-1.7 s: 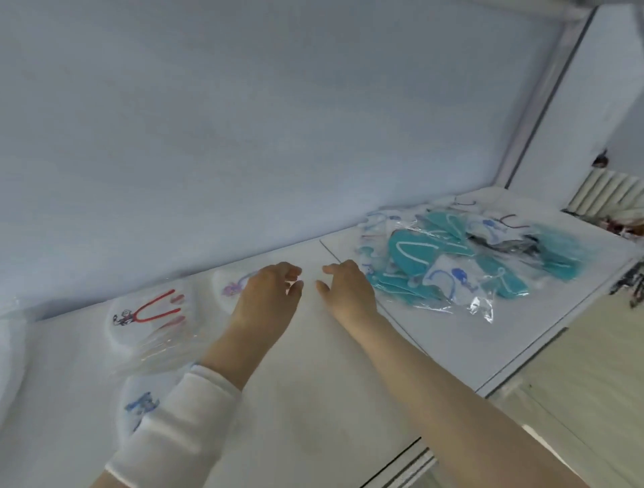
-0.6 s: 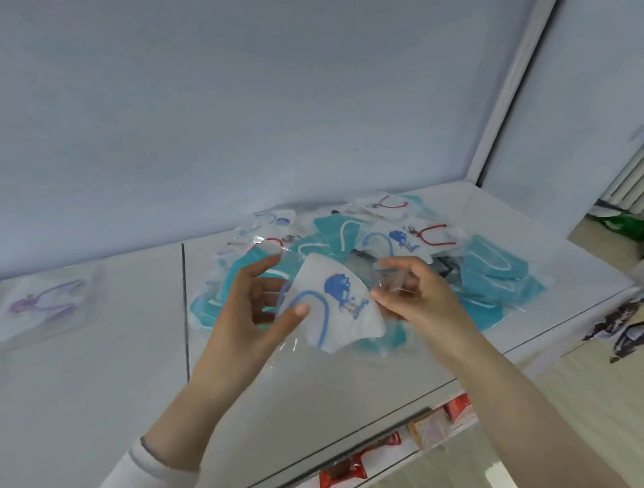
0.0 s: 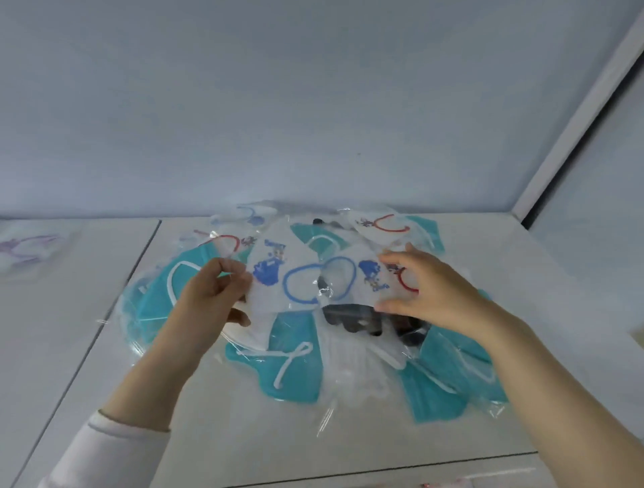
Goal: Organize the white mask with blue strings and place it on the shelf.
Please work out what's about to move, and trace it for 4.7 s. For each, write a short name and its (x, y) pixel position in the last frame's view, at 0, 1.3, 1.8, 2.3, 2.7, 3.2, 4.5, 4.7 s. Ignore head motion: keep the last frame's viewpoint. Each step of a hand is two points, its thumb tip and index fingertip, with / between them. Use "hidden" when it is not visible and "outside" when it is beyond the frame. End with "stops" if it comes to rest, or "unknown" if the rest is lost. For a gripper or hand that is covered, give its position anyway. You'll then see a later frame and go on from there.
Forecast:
white mask with blue strings: (282, 274) (271, 305) (277, 306) (254, 303) (176, 297) (184, 276) (110, 375) (115, 377)
white mask with blue strings: (357, 279) (341, 303) (314, 303) hidden hidden hidden hidden hidden
white mask with blue strings: (247, 216) (247, 216) (247, 216) (247, 216) (246, 217) (266, 164) hidden hidden
left hand: (248, 274)/(250, 276) (236, 278)/(250, 269) (269, 301)/(268, 278) (237, 301)/(239, 292) (162, 301)/(168, 296) (159, 278)/(162, 270) (109, 390)/(62, 349) (128, 389)/(82, 368)
right hand: (371, 305)/(373, 251) (320, 273)/(309, 252) (285, 260)/(276, 186) (272, 274)/(276, 256) (252, 218)/(278, 215) (299, 148)/(306, 142) (163, 359)/(154, 333) (148, 370)/(155, 336)

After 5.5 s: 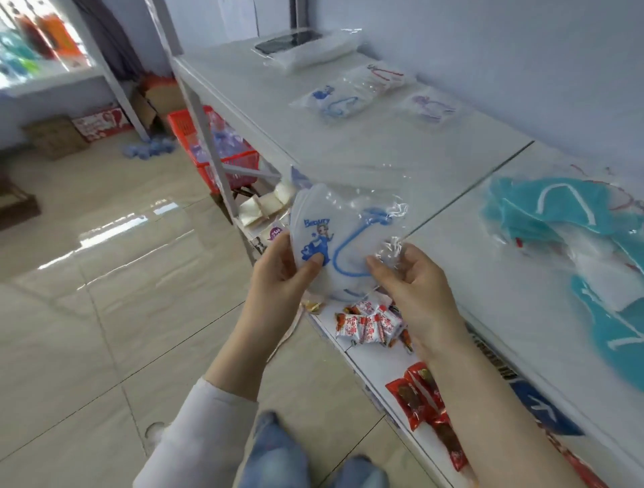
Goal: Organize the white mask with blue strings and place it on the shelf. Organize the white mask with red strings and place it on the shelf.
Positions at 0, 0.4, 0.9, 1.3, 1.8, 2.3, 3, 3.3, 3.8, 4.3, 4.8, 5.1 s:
white mask with blue strings: (344, 239) (139, 316) (101, 261) (137, 102) (286, 69) (333, 99) stops
left hand: (325, 255)/(321, 235) (116, 331)/(114, 324) (81, 279)/(76, 273) (122, 118)/(120, 111) (266, 68)/(267, 61) (314, 93)/(315, 92) (368, 133)/(384, 125) (493, 274)/(533, 269) outside outside outside outside
right hand: (364, 257)/(366, 248) (164, 323)/(163, 320) (125, 265)/(126, 262) (157, 112)/(159, 112) (296, 87)/(308, 87) (345, 109)/(359, 113) (396, 149)/(422, 149) (524, 336)/(571, 339) outside outside outside outside

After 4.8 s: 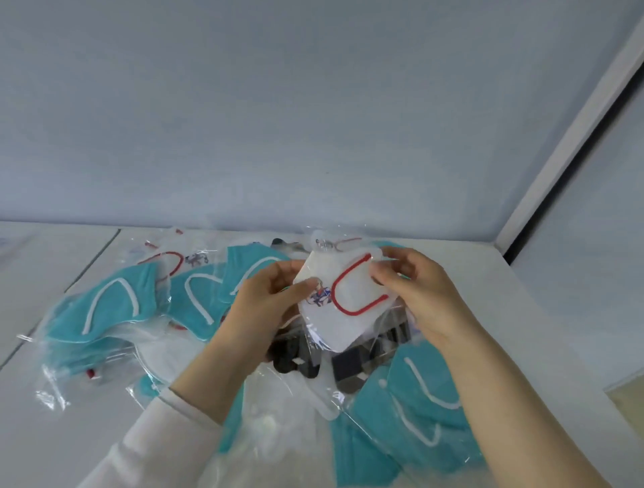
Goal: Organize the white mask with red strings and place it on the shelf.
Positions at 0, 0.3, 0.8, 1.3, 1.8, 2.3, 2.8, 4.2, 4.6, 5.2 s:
white mask with red strings: (344, 294) (278, 283) (283, 286) (318, 288) (254, 291) (28, 367) (31, 330) outside outside outside
white mask with red strings: (337, 244) (342, 250) (372, 220) (325, 281) hidden hidden hidden hidden hidden hidden
white mask with red strings: (171, 262) (171, 262) (171, 262) (171, 262) (171, 262) (171, 262) (165, 242) hidden hidden hidden
white mask with red strings: hidden hidden hidden hidden hidden hidden hidden (147, 274) (176, 272) (152, 244)
left hand: (314, 279)/(313, 268) (245, 263)/(245, 256) (256, 261)/(250, 245) (264, 271)/(260, 246) (210, 285)/(258, 284) outside outside outside outside outside
right hand: (371, 262)/(377, 249) (347, 255)/(381, 246) (396, 225)/(391, 215) (351, 289)/(359, 269) (282, 285)/(288, 259) (202, 267)/(212, 246) (180, 221)/(188, 216) (177, 230)/(194, 225) (168, 253)/(196, 219) (169, 214)/(173, 208)

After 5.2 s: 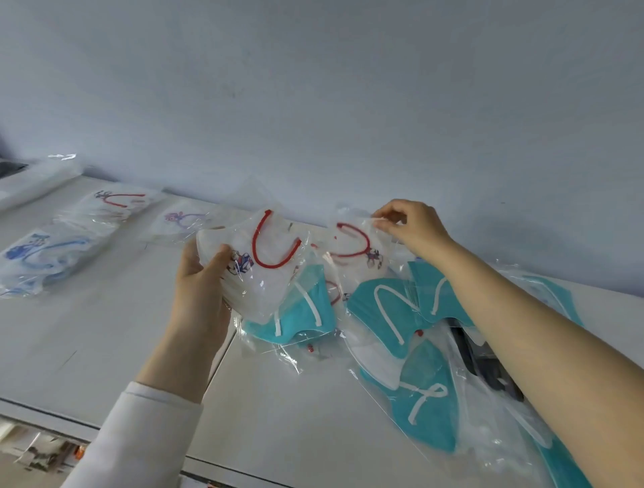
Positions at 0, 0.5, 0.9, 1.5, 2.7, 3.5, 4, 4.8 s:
white mask with red strings: (259, 260) (344, 272) (314, 260) (233, 263) (197, 248) (304, 265) (368, 298) (354, 412)
white mask with red strings: (357, 244) (387, 229) hidden hidden hidden hidden hidden hidden
white mask with red strings: hidden hidden hidden (337, 293) (327, 291) (408, 215) hidden hidden
left hand: (230, 244)/(225, 226) (323, 247)/(316, 229) (295, 248)/(285, 236) (220, 254)/(207, 238) (191, 244)/(173, 226) (303, 255)/(278, 239) (373, 296)/(344, 254) (329, 401)/(319, 368)
right hand: (373, 220)/(372, 215) (407, 263)/(405, 265) (355, 297)/(361, 293) (364, 220)/(380, 203) (325, 290)/(344, 263) (402, 250)/(402, 245) (417, 329)/(458, 291) (361, 403)/(375, 367)

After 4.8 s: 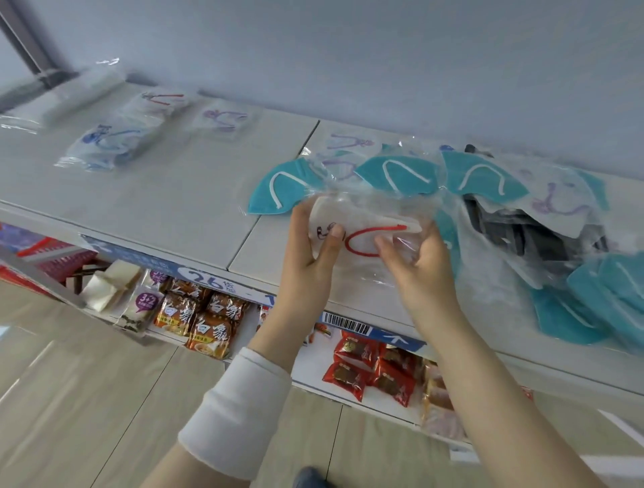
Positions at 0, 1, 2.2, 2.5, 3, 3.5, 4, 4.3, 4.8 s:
white mask with red strings: (364, 236) outside outside outside outside (138, 72) (164, 96) (141, 86) (141, 86)
left hand: (343, 221)/(335, 194) outside outside outside outside (149, 57)/(149, 53) (165, 78)/(160, 80) (139, 36)/(144, 26) (267, 139)/(287, 121)
right hand: (371, 235)/(385, 210) outside outside outside (21, 152)/(17, 145) (155, 95)/(151, 91) (177, 107)/(196, 111) (174, 83)/(201, 82) (321, 197)/(338, 171)

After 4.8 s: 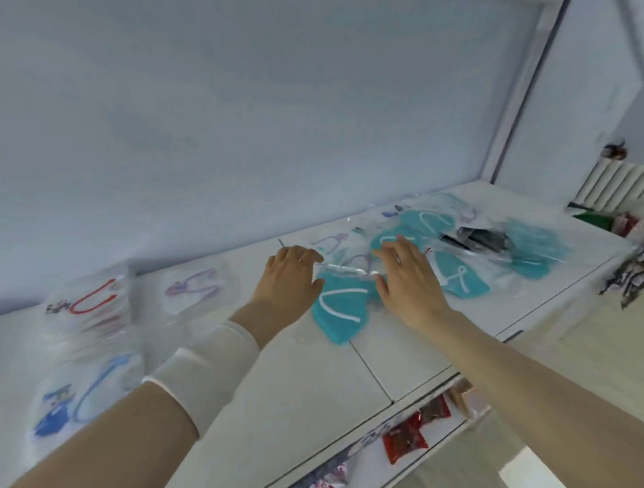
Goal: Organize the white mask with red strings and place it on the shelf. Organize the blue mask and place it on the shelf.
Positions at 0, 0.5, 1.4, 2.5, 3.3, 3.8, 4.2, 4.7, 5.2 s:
teal mask with white strings: (428, 223) (428, 223) (445, 201) (514, 191) (502, 199) (485, 211) (514, 204) (536, 203) (482, 212)
teal mask with white strings: (533, 238) (533, 238) (520, 230) (538, 180) (495, 201) (478, 213) (506, 206) hidden hidden
teal mask with white strings: hidden (536, 248) (536, 248) (536, 248) (536, 248) (552, 233) (541, 193) (544, 199) hidden
left hand: (323, 271)/(322, 249) (486, 258)/(477, 240) (442, 192)/(432, 186) (500, 205)/(508, 195) (498, 207)/(487, 204) (481, 217)/(469, 210) (515, 212)/(504, 205) (547, 210)/(524, 201) (481, 218)/(472, 210)
right hand: (383, 289)/(384, 263) (547, 286)/(549, 265) (518, 226)/(521, 212) (548, 180)/(549, 181) (533, 216)/(537, 203) (547, 222)/(540, 197) (543, 203)/(548, 203) (548, 209)/(538, 204) (545, 248)/(540, 228)

